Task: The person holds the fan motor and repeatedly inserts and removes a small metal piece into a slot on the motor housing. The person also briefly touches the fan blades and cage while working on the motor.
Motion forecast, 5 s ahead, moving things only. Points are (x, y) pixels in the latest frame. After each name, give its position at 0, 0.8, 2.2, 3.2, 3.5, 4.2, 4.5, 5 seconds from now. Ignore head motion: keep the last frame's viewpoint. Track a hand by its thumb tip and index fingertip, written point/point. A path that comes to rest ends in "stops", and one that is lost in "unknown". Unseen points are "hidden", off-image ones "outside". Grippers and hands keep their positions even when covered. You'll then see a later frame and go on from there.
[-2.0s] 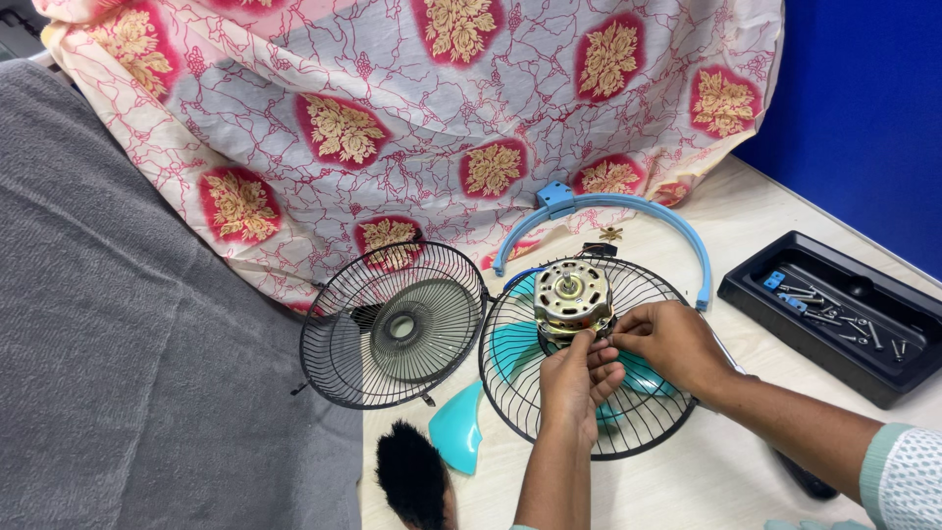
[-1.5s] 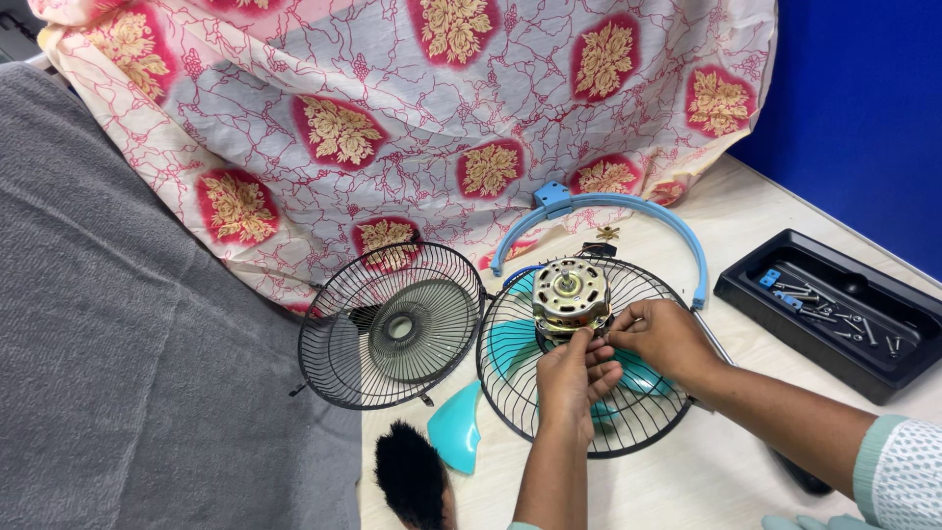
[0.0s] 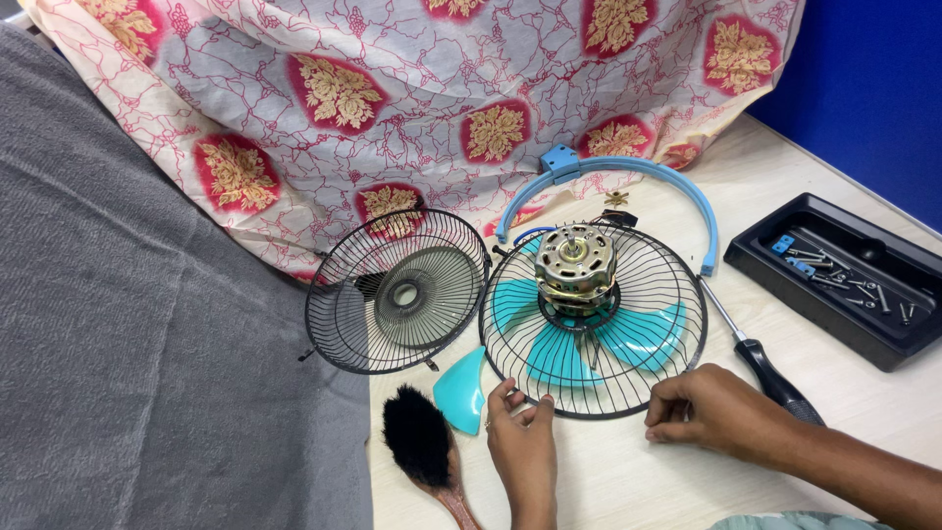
fan motor with black wire cage and teal blades: (583, 293) (582, 271) (581, 281) (587, 300) stops
small metal bolt: (592, 353) hidden (664, 425) (677, 441) (685, 444) (672, 441) (668, 448) (662, 450)
left hand: (547, 397)/(512, 384) (550, 367)/(512, 360) (560, 381)/(532, 373) (558, 393)/(549, 382) (629, 416)/(625, 405) (670, 451)/(658, 440) (659, 451)/(647, 443) (646, 445)/(647, 441)
right hand: (649, 442)/(652, 429) (625, 440)/(636, 428) (681, 453)/(674, 446) (702, 450)/(689, 453) (694, 447)/(693, 441) (679, 445)/(680, 437) (678, 460)/(683, 447) (673, 454)/(664, 441)

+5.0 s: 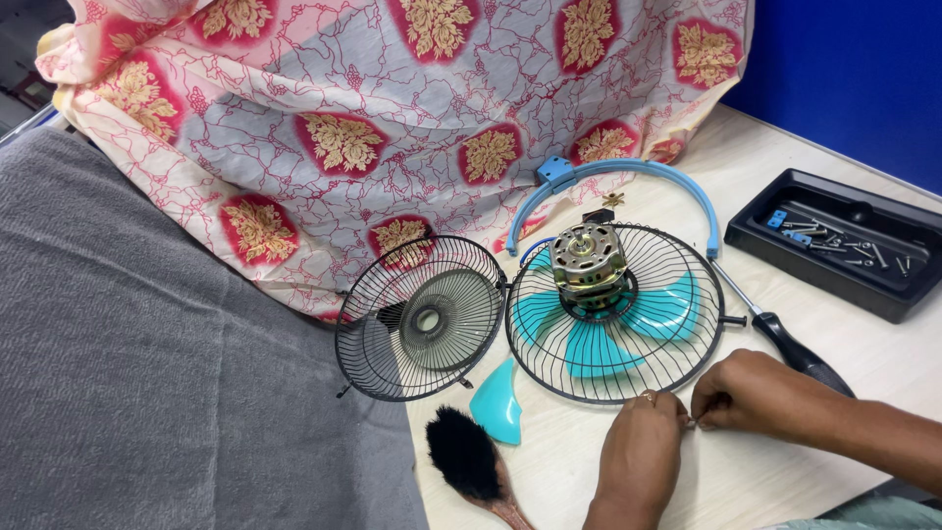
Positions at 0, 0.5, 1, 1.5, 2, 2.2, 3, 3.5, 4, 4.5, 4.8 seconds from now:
small metal bolt: (690, 423) (662, 332) (644, 309) (630, 304) (629, 307) (629, 305) (627, 297) (627, 297) (635, 287) stops
left hand: (674, 420)/(675, 417) (647, 335)/(643, 341) (615, 293)/(628, 314) (614, 296)/(625, 309) (613, 300)/(627, 311) (613, 299)/(628, 310) (612, 297)/(625, 306) (611, 294)/(614, 303) (615, 299)/(612, 304) stops
right hand: (701, 425)/(691, 414) (677, 337)/(672, 324) (655, 314)/(656, 311) (645, 306)/(641, 303) (645, 310)/(641, 305) (643, 306)/(641, 300) (636, 301)/(651, 296) (634, 299)/(653, 292) (648, 291)/(635, 275) (645, 288)/(631, 278) (646, 289)/(635, 283)

